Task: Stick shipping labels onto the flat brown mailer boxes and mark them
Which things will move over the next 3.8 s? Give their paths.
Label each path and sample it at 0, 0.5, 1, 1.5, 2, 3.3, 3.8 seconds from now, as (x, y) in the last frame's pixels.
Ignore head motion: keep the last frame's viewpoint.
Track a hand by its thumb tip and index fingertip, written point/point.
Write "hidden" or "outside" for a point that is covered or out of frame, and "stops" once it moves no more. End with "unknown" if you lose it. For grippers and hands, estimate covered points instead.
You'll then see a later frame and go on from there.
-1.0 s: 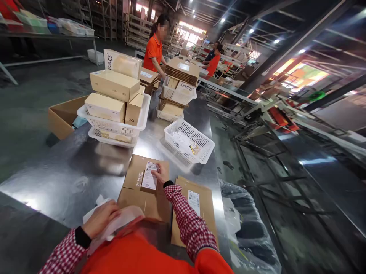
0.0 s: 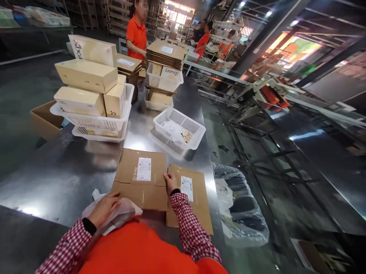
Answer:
flat brown mailer box: (141, 180) (189, 197) (190, 195) (190, 195) (190, 195) hidden hidden
flat brown mailer box: hidden (138, 178) (138, 178) (138, 178) (138, 178) (189, 196) (199, 197)
strip of shipping labels: (120, 211) (115, 212) (104, 209) (114, 204) (122, 204) (123, 219) (118, 208)
white shipping label: (144, 169) (189, 186) (188, 185) (188, 185) (188, 185) hidden hidden
white shipping label: hidden hidden (111, 207) (115, 192) (138, 164) (190, 185) (197, 187)
white shipping label: hidden hidden hidden hidden hidden (129, 213) (123, 201)
left hand: (120, 202)/(119, 207) (115, 195)/(118, 193) (97, 188)/(96, 174) (116, 187)/(117, 182) (115, 197)/(114, 204) (118, 216)/(116, 225) (118, 201)/(119, 189)
right hand: (165, 173)/(164, 176) (171, 189)/(176, 179) (119, 202)/(118, 198) (122, 191)/(123, 192) (143, 162)/(144, 159) (188, 186)/(192, 184) (128, 199)/(128, 198)

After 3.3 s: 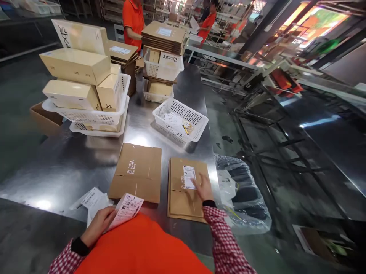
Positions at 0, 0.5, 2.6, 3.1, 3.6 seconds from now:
flat brown mailer box: (189, 188) (199, 190) hidden hidden hidden
flat brown mailer box: (137, 173) (137, 173) hidden (195, 189) (195, 189)
strip of shipping labels: (124, 212) (118, 201) (123, 201) (103, 195) (111, 189)
white shipping label: (189, 177) (197, 179) hidden hidden hidden
white shipping label: (130, 205) (124, 194) hidden (189, 180) (189, 180)
white shipping label: hidden hidden hidden (110, 201) (120, 180)
left hand: (118, 209)/(118, 217) (117, 195)/(118, 183) (118, 191)/(116, 196) (90, 170)/(90, 168) (114, 176)/(114, 176)
right hand: (189, 179)/(192, 176) (127, 193)/(128, 192) unknown

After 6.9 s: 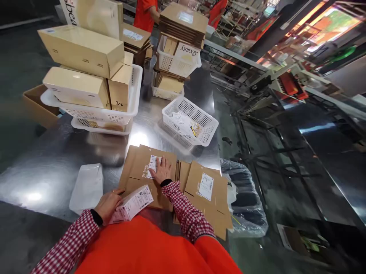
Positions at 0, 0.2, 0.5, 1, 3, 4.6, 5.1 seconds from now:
flat brown mailer box: (152, 179) (152, 179) (152, 175) (185, 186) (205, 196) hidden hidden
strip of shipping labels: (132, 205) (133, 203) (136, 196) (134, 212) (128, 206) (131, 201) (130, 200)
white shipping label: (154, 167) (157, 165) (156, 165) (188, 173) (202, 184) hidden hidden
white shipping label: (141, 198) (141, 197) (143, 190) (141, 200) (146, 167) (195, 176) (195, 176)
white shipping label: hidden hidden hidden hidden (136, 204) (154, 221) (140, 230)
left hand: (123, 200)/(122, 205) (123, 199)/(121, 207) (127, 197)/(124, 204) (127, 218)/(126, 225) (122, 202)/(122, 206) (118, 196)/(117, 193) (131, 189)/(131, 186)
right hand: (151, 167)/(158, 157) (160, 165)/(166, 160) (162, 172)/(174, 167) (210, 179)/(208, 174) (146, 168)/(151, 156) (141, 194)/(139, 179) (136, 191)/(137, 190)

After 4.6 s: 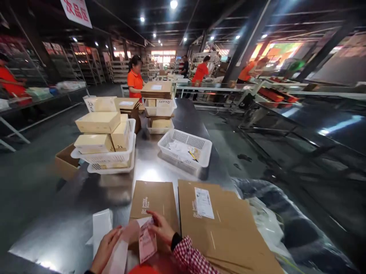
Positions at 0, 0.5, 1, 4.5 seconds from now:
strip of shipping labels: (137, 240) (135, 236) hidden (87, 244)
white shipping label: (147, 234) (138, 229) (155, 199) (213, 203)
left hand: (124, 232)/(124, 232) (134, 221)/(136, 220) unknown
right hand: (148, 230)/(145, 212) (141, 224)/(141, 223) (157, 194)/(157, 188) (98, 262)/(86, 259)

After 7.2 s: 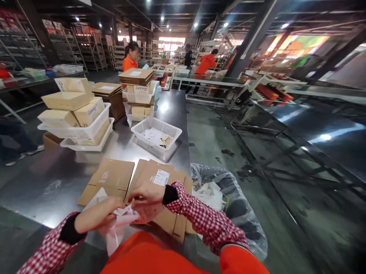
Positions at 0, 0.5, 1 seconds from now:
strip of shipping labels: (125, 218) (122, 190) (122, 186)
white paper slip: (148, 211) (141, 188) (139, 180)
left hand: (109, 214)/(125, 209) (124, 180)/(121, 188) (118, 181)/(126, 182)
right hand: (130, 206)/(130, 205) (130, 178)/(131, 181) (129, 175)/(132, 178)

